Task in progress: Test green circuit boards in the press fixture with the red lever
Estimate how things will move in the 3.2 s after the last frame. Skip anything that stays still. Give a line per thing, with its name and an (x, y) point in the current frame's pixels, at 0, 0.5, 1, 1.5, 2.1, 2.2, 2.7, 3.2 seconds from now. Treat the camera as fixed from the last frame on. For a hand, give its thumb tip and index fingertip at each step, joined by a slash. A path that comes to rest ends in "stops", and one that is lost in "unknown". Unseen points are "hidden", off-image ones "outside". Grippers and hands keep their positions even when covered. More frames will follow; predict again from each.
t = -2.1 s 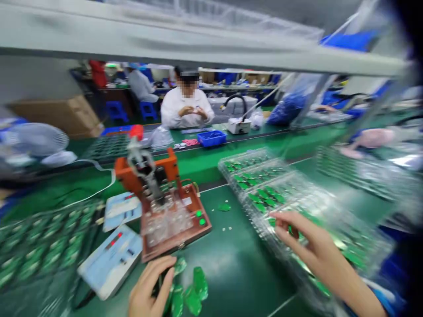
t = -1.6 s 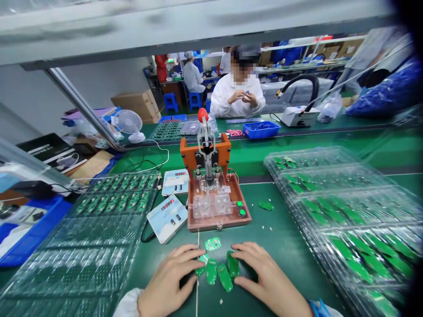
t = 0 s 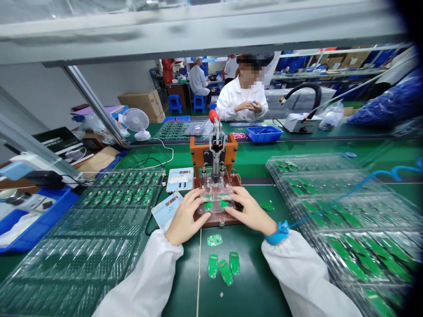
red press lever: (213, 116) (213, 116) (214, 109) (211, 162) (218, 169) stops
left hand: (207, 211)/(209, 201) (222, 240)/(229, 233) (227, 247)/(233, 240) (228, 247)/(234, 241) (204, 216)/(207, 215) (190, 205)/(193, 193) (184, 217)/(185, 185) (174, 219)/(178, 185)
right hand: (226, 207)/(222, 200) (246, 178)/(241, 176) (208, 84)/(200, 98) (219, 180)/(208, 162) (226, 196)/(214, 188) stops

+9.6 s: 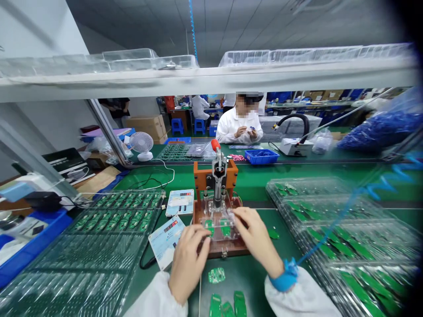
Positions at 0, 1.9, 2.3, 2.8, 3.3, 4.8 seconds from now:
red press lever: (215, 145) (215, 145) (215, 145) (215, 145) (215, 145) (216, 136)
green circuit board: (215, 306) (215, 306) (217, 308) (216, 308) (209, 231) (209, 231)
green circuit board: (240, 305) (240, 305) (241, 304) (243, 299) (226, 229) (224, 229)
left hand: (206, 238)/(211, 237) (222, 277)/(226, 273) (212, 302)/(216, 306) outside/(215, 310) (209, 235)/(210, 230) (234, 286)/(239, 273)
right hand: (235, 216)/(230, 213) (358, 234)/(353, 225) outside/(241, 311) (246, 315)/(240, 302) (226, 234)/(222, 224) (214, 123)/(207, 134)

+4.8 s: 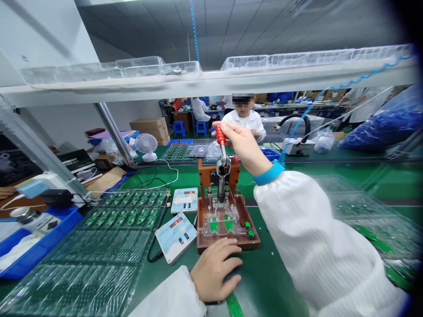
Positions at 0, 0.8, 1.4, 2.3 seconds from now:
red press lever: (220, 134) (225, 186) stops
left hand: (238, 276)/(243, 264) (242, 277)/(244, 267) (207, 236)/(213, 241) (189, 244)/(190, 207)
right hand: (218, 122)/(211, 132) (232, 209)/(223, 199) (233, 211)/(226, 201) (231, 212)/(226, 201)

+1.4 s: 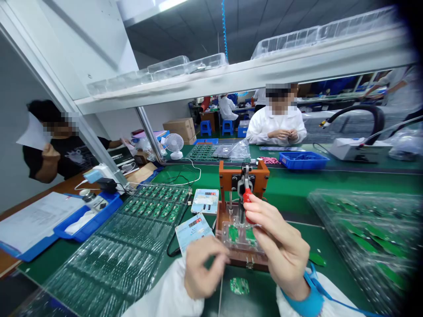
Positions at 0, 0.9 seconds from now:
left hand: (223, 248)/(230, 256) (206, 248)/(210, 209)

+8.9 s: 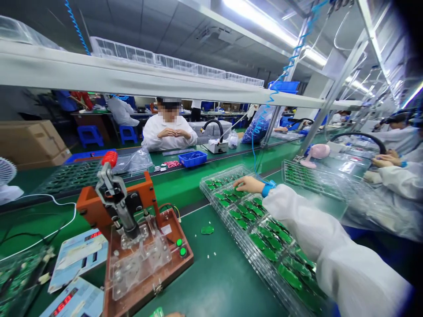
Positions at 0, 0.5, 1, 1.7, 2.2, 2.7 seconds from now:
green circuit board: hidden hidden outside outside (160, 259) (159, 256)
green circuit board: (157, 313) (157, 313) (157, 313) hidden hidden (129, 278)
right hand: (232, 186)/(234, 186) (240, 183)/(237, 183) outside outside (154, 270)/(152, 257) (158, 267)/(153, 260)

